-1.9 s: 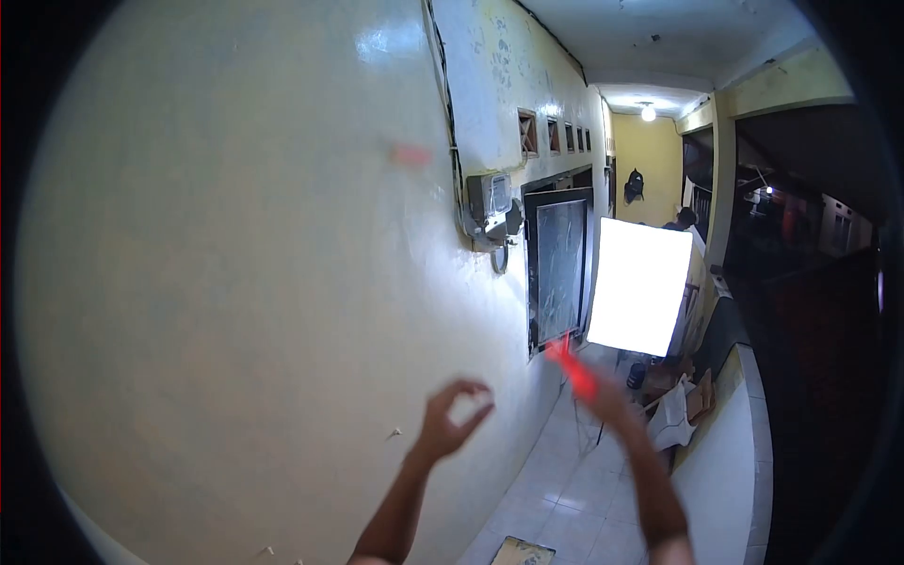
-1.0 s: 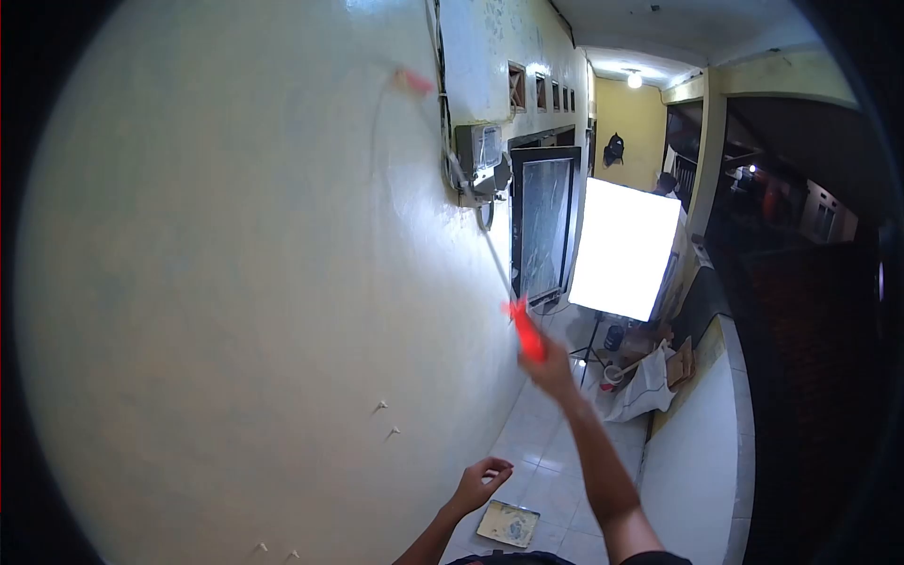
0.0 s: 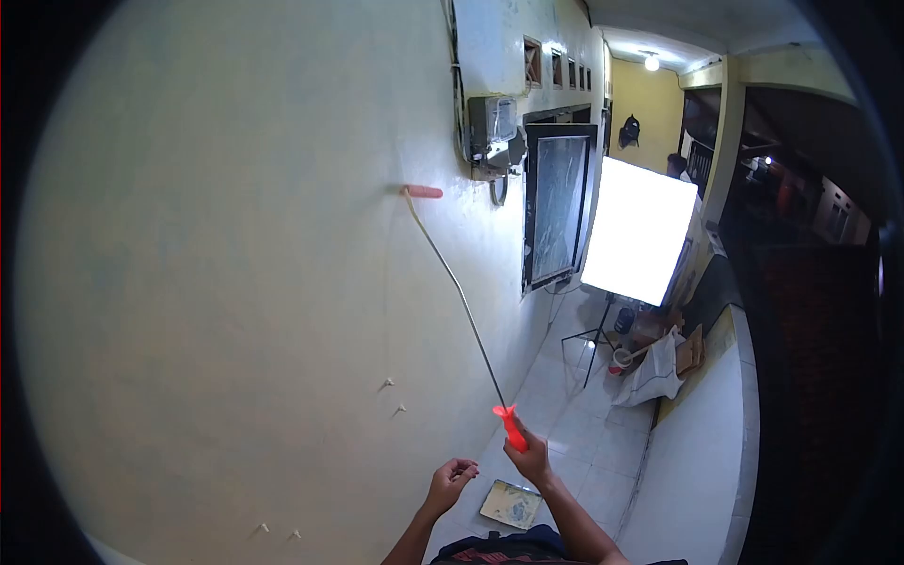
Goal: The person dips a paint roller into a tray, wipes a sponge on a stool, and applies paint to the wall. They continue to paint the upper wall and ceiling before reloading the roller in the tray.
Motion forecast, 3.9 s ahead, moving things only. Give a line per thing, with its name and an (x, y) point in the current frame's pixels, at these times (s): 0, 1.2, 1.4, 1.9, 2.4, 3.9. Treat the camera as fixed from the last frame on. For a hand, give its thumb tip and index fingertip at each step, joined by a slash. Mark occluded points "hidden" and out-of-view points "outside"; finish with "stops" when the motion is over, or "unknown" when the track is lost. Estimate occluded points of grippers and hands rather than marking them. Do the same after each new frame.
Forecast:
long paint roller with orange handle: (465, 304) (484, 216) (491, 221) (491, 240) (459, 419) (502, 505)
left hand: (473, 468)/(474, 467) (490, 411)/(490, 405) (492, 426)/(492, 421) (525, 444)/(523, 438) (514, 460)/(510, 454) (527, 533)/(523, 533)
right hand: (507, 441)/(515, 410) (512, 353)/(519, 312) (529, 353)/(532, 311) (533, 374)/(535, 331) (526, 520)/(531, 494) (519, 512)/(515, 509)

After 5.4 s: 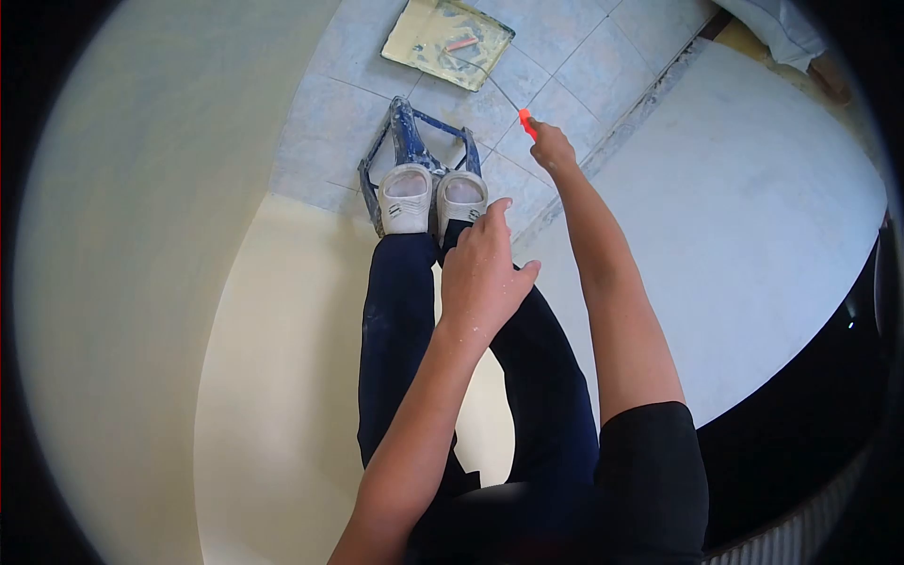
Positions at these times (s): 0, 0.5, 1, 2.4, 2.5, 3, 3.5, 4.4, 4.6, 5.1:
long paint roller with orange handle: (500, 89) (483, 79) (484, 92) (472, 103) (477, 118) (475, 120) (475, 120) (495, 102) (502, 101) (469, 99)
left hand: (529, 263)/(501, 206) (508, 240)/(487, 205) (515, 237)/(493, 205) (541, 235)/(516, 202) (545, 233)/(520, 199) (548, 222)/(524, 189) (553, 231)/(536, 199) (556, 253)/(544, 223) (555, 248)/(544, 220) (551, 221)/(537, 203)
right hand: (541, 142)/(530, 120) (500, 131)/(504, 116) (503, 141)/(508, 128) (480, 151)/(487, 166) (489, 170)/(497, 184) (485, 172)/(497, 184) (476, 159)/(492, 170) (520, 133)/(534, 159) (527, 130)/(541, 156) (480, 139)/(483, 166)

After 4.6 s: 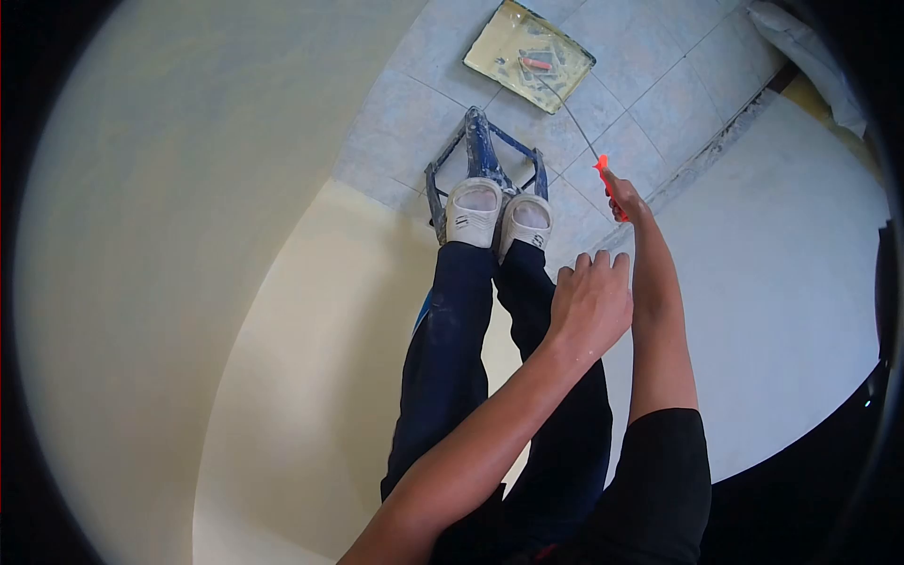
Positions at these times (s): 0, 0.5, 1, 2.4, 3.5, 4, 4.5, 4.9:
long paint roller with orange handle: (582, 131) (549, 124) (567, 132) hidden hidden hidden hidden hidden
left hand: (621, 293)/(616, 263) (624, 266)/(613, 246) (630, 285)/(620, 262) outside unknown
right hand: (603, 165)/(612, 193) (556, 166)/(554, 192) (576, 169)/(578, 198) outside unknown

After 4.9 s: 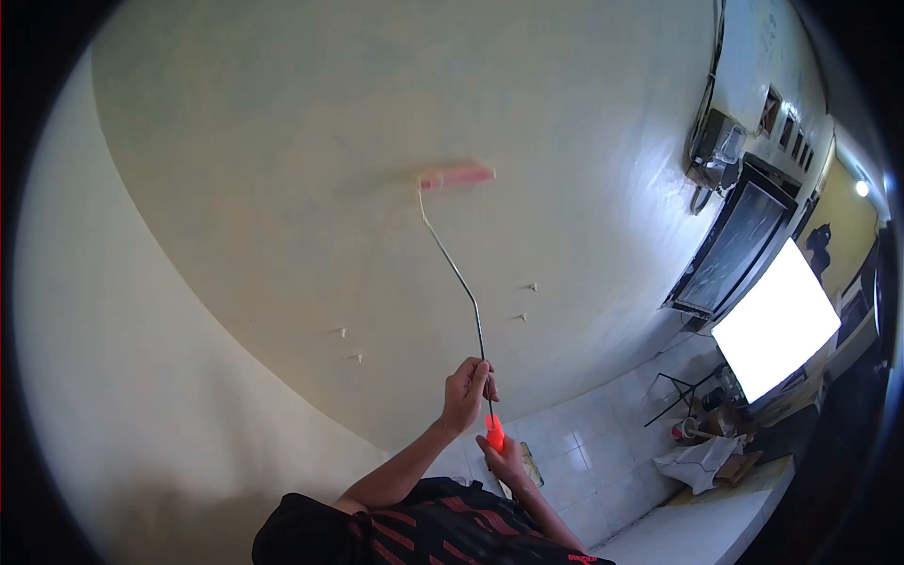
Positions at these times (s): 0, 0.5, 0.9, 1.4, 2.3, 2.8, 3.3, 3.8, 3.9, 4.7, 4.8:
long paint roller with orange handle: (475, 304) (479, 290) (511, 220) (501, 336) (575, 240) (514, 343) (532, 256) (520, 201) (517, 190) (466, 207) (463, 238)
left hand: (484, 364)/(491, 372) (488, 354)/(492, 363) (509, 278)/(519, 293) (510, 389)/(517, 397) (587, 288)/(590, 304) (527, 394)/(530, 407) (545, 315)/(547, 332) (538, 256)/(544, 275) (532, 241)/(542, 260) (482, 270)/(491, 283) (473, 306)/(482, 315)
right hand: (478, 439)/(488, 449) (497, 426)/(487, 439) (511, 384)/(492, 409) (517, 459)/(507, 478) (598, 385)/(583, 417) (535, 462)/(525, 480) (557, 402)/(545, 427) (558, 364)/(546, 395) (556, 352)/(546, 387) (508, 370)/(495, 398) (493, 395)/(482, 418)

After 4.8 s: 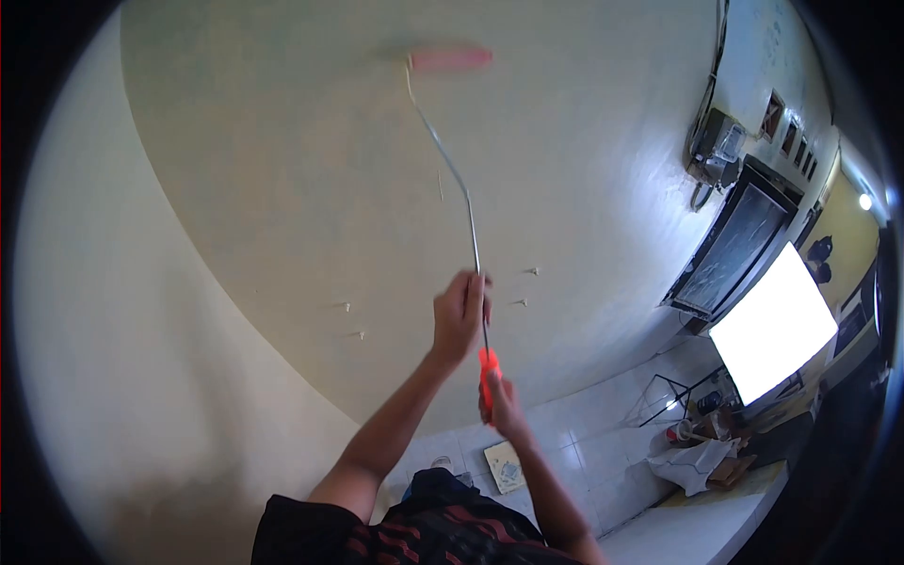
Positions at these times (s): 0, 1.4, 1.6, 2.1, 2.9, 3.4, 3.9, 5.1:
long paint roller with orange handle: (470, 215) (490, 227) (503, 218) (505, 252) (494, 210) (477, 361) (493, 190) (369, 231)
left hand: (479, 276)/(486, 287) (501, 281)/(508, 286) (515, 272)/(524, 279) (515, 308)/(519, 314) (505, 260)/(514, 269) (486, 404)/(489, 413) (501, 233)/(509, 246) (367, 284)/(385, 299)
right hand: (494, 370)/(482, 395) (512, 380)/(499, 404) (532, 373)/(519, 397) (520, 402)/(506, 427) (528, 370)/(514, 402) (496, 462)/(486, 480) (517, 353)/(499, 387) (389, 397)/(380, 424)

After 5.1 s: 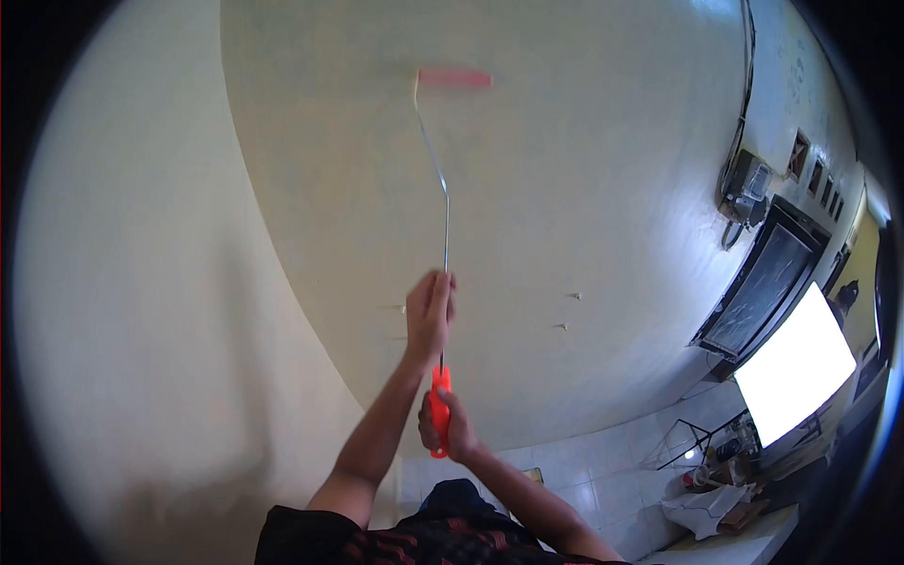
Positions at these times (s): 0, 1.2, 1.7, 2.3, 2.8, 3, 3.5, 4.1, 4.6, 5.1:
long paint roller with orange handle: (448, 233) (510, 223) (508, 213) (485, 274) (470, 304) (466, 276) (457, 308) (435, 263) (414, 164) (398, 200)
left hand: (444, 276)/(456, 293) (511, 248)/(525, 265) (507, 238)/(520, 258) (485, 322)/(492, 334) (471, 351)/(475, 359) (465, 319)/(470, 330) (459, 354)/(463, 364) (431, 312)/(438, 328) (405, 207)/(415, 228) (390, 246)/(403, 268)
right hand: (442, 387)/(429, 413) (520, 370)/(501, 407) (514, 368)/(498, 404) (493, 417)/(480, 443) (479, 427)/(466, 446) (471, 407)/(459, 427) (468, 424)/(457, 446) (442, 393)/(430, 412) (415, 320)/(401, 349) (408, 348)/(395, 376)

